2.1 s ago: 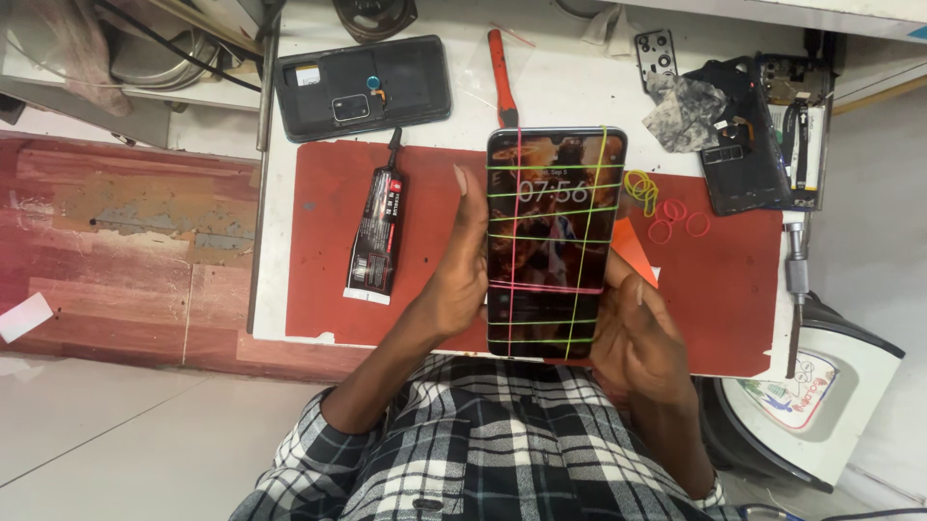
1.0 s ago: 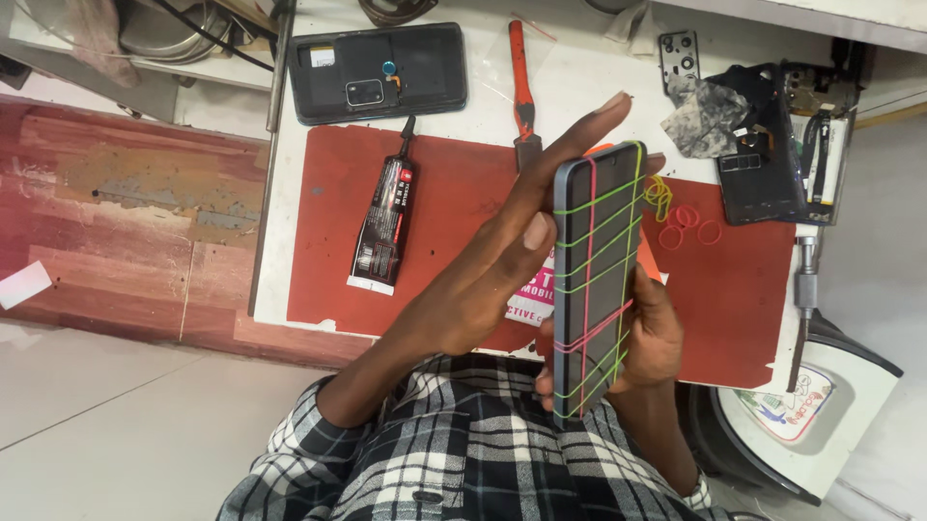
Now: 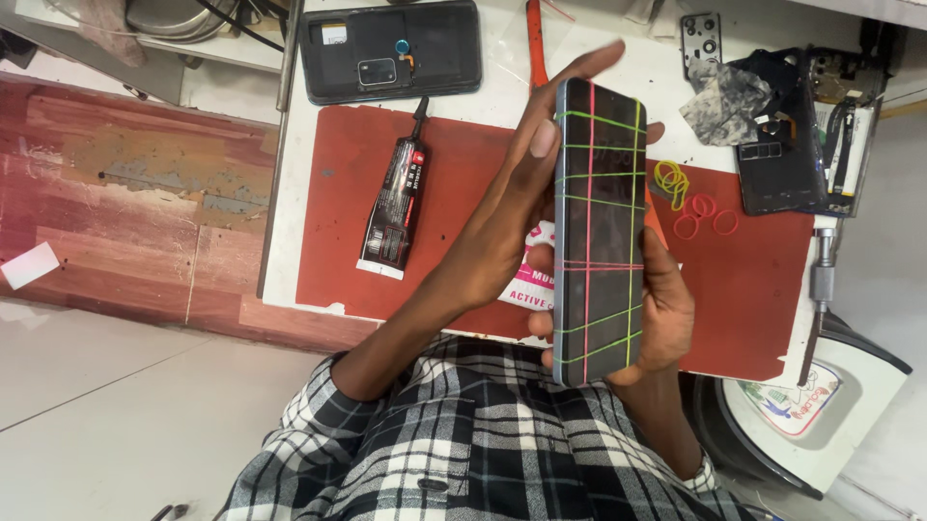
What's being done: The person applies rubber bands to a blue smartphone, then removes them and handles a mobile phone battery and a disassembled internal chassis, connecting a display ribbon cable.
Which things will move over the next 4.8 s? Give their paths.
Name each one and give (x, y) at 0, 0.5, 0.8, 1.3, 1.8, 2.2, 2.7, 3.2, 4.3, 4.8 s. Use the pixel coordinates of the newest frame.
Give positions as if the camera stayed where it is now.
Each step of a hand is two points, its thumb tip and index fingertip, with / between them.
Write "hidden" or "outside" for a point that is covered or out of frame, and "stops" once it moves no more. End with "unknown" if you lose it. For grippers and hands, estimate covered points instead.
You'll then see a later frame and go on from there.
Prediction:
blue smartphone wrapped in rubber bands: (600, 232) (604, 204) (610, 204) (653, 193) (670, 189) (667, 193) (672, 219) (676, 228) hidden hidden
left hand: (534, 138)/(593, 56) (561, 139)/(565, 58) (563, 140)/(573, 64) (572, 259)/(577, 149) (593, 299)/(599, 208) (578, 320)/(580, 199) (566, 364)/(585, 202) (560, 362)/(589, 200) (513, 203)/(507, 143) (575, 341)/(621, 274)
right hand: (656, 232)/(563, 217) (672, 214)/(587, 188) (681, 214)/(592, 176) (744, 203)/(644, 158) (757, 194)/(677, 148) (740, 228)/(678, 176) (666, 286)/(724, 253) (686, 288)/(697, 258) unknown

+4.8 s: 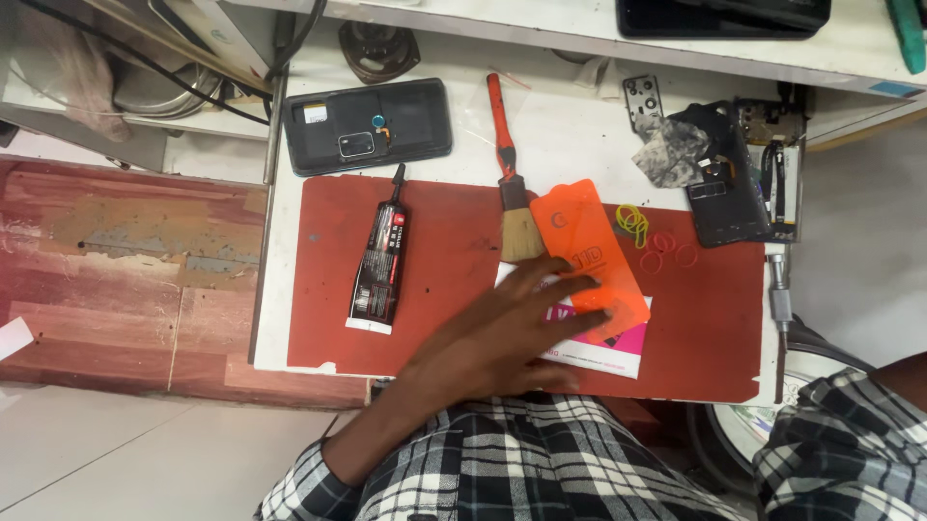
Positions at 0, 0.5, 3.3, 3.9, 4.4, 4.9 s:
orange screen protector film: (588, 256) (599, 281) hidden hidden hidden hidden
white paper sleeve with yellow print: hidden hidden hidden hidden (424, 7) (671, 225)
left hand: (561, 379)/(596, 314) (565, 360)/(607, 338) outside unknown

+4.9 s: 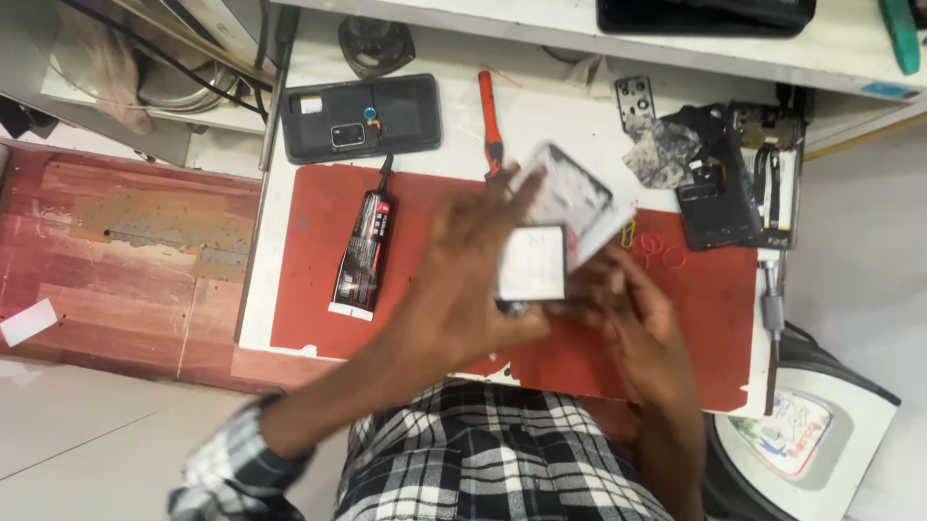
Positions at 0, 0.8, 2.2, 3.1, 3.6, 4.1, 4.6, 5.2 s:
phone battery with white label: (530, 263) (530, 307) (397, 249) (440, 266) (488, 299) (490, 296) (522, 313) (563, 321)
phone chassis with green circuit boards: (565, 203) (560, 267) (574, 300) (557, 291) stops
white paper sleeve with yellow print: (605, 224) (582, 284) (599, 324) (587, 294) stops
bunch of colored rubber bands: hidden (567, 279) (574, 308) (554, 303) (576, 311) (623, 200) (613, 200) (613, 200)
left hand: (549, 320)/(539, 161) (528, 322)/(514, 262) (446, 261)/(449, 205) (477, 268)/(481, 223) (518, 322)/(521, 267) (519, 315)/(521, 270) (522, 315)/(543, 270) (516, 345)/(552, 281)
right hand: (605, 270)/(589, 235) (609, 260)/(589, 248) (631, 269)/(618, 265) (542, 322)/(577, 281) (571, 326)/(580, 313) (629, 204)/(642, 179) (629, 367)/(629, 349) (594, 283)/(596, 266)

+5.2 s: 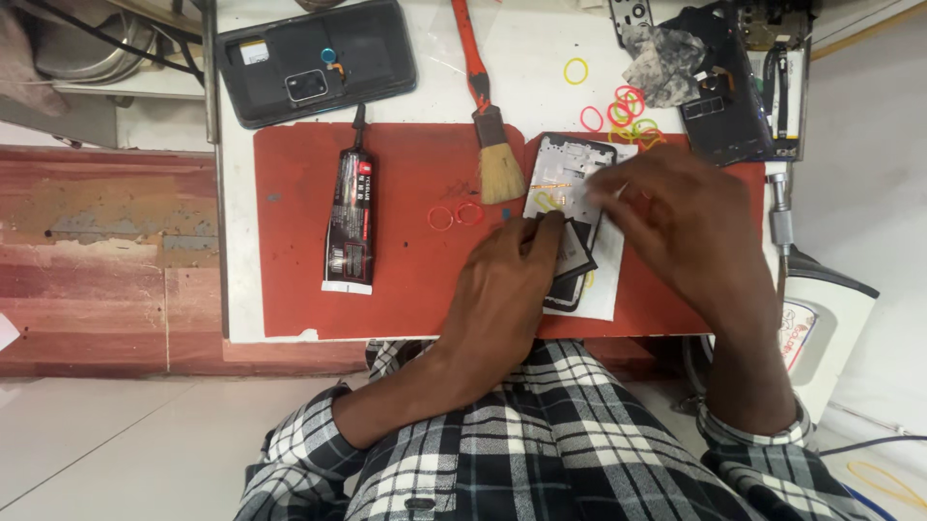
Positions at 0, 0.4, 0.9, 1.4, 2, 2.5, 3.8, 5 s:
phone battery with white label: (571, 253) (542, 245) (424, 152) (459, 180) (445, 162) (440, 143) (453, 159) (435, 168)
phone chassis with green circuit boards: (568, 214) (568, 214) (568, 214) (564, 220) (591, 227) (617, 220) (630, 196) (599, 206)
left hand: (521, 285)/(555, 210) (511, 261)/(541, 209) (432, 177)/(428, 128) (482, 220)/(456, 150) (440, 185)/(452, 141) (431, 180)/(439, 84) (481, 177)/(467, 132) (555, 234)/(526, 129)
right hand: (601, 207)/(602, 187) (566, 222)/(559, 204) (635, 139)/(640, 136) (523, 250)/(609, 160) (548, 257)/(614, 176) (580, 239)/(655, 153) (692, 197)/(625, 148) (664, 217)/(619, 165)

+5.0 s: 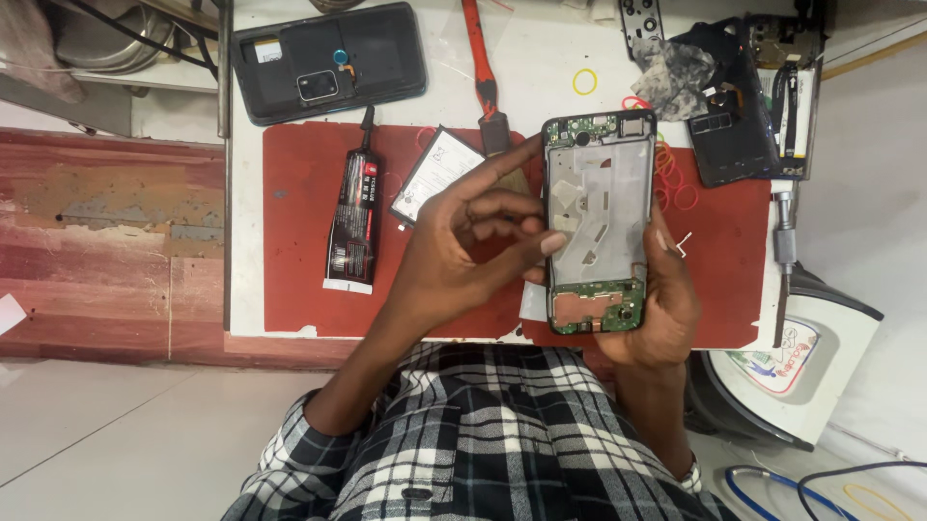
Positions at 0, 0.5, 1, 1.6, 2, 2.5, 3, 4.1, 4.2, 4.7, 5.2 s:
phone chassis with green circuit boards: (598, 221) (608, 213) (609, 210) (622, 200) (616, 199) (611, 209) (606, 223) (609, 206) (609, 205) (598, 208) (600, 204)
left hand: (555, 246)/(531, 140) (563, 295)/(551, 184) (551, 274)/(548, 183) (554, 257)/(556, 179) (560, 253)/(555, 183) (556, 219)/(563, 207) (551, 187)/(543, 145) (549, 185)/(560, 154) (545, 186)/(553, 156) (535, 189)/(534, 166) (536, 207)/(530, 159)
right hand: (663, 233)/(620, 180) (650, 228)/(638, 172) (644, 226)/(641, 169) (660, 215)/(654, 161) (656, 211)/(649, 164) (640, 223)/(637, 169) (636, 245)/(633, 188) (637, 218)/(629, 169) (639, 212)/(630, 167) (627, 222)/(628, 172) (624, 221)/(629, 170)

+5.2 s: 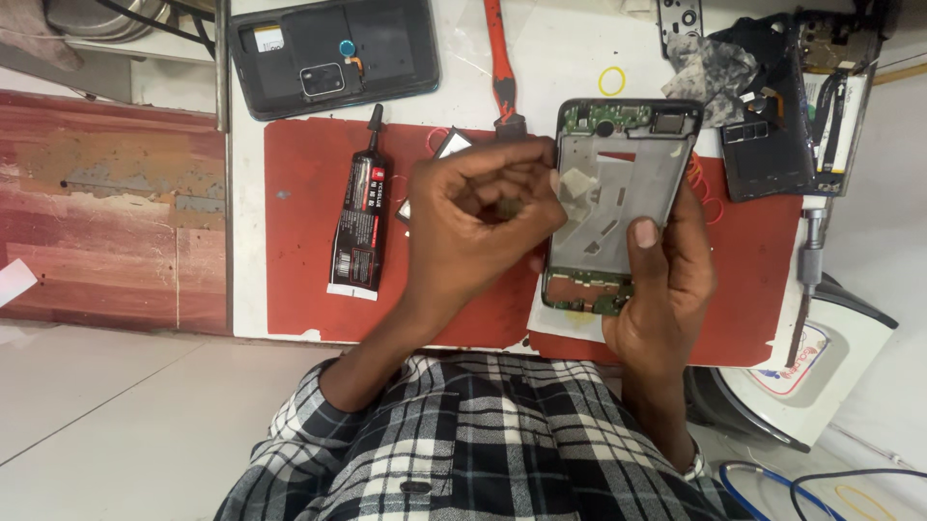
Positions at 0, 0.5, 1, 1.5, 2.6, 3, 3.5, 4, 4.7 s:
phone chassis with green circuit boards: (620, 205) (630, 194) (652, 180) (640, 183) (456, 149) (481, 198) (543, 375) (544, 433) (611, 353)
white paper sleeve with yellow print: (547, 304) (547, 304) (547, 304) (547, 304) (613, 247) (784, 207) (701, 192) (566, 215) (690, 245)
left hand: (551, 206)/(547, 155) (568, 233)/(568, 130) (596, 280)/(577, 139) (560, 257)/(572, 148) (388, 192)/(412, 129) (438, 235)/(435, 185) (534, 247)/(554, 172) (593, 322)/(574, 72) (650, 264)/(672, 134)
right hand: (644, 224)/(652, 169) (663, 206)/(664, 150) (680, 197)/(685, 145) (673, 196)/(668, 148) (609, 242)/(682, 171) (794, 224)/(843, 187) (766, 221)/(745, 171) (621, 212)/(595, 191) (706, 255)/(739, 222)

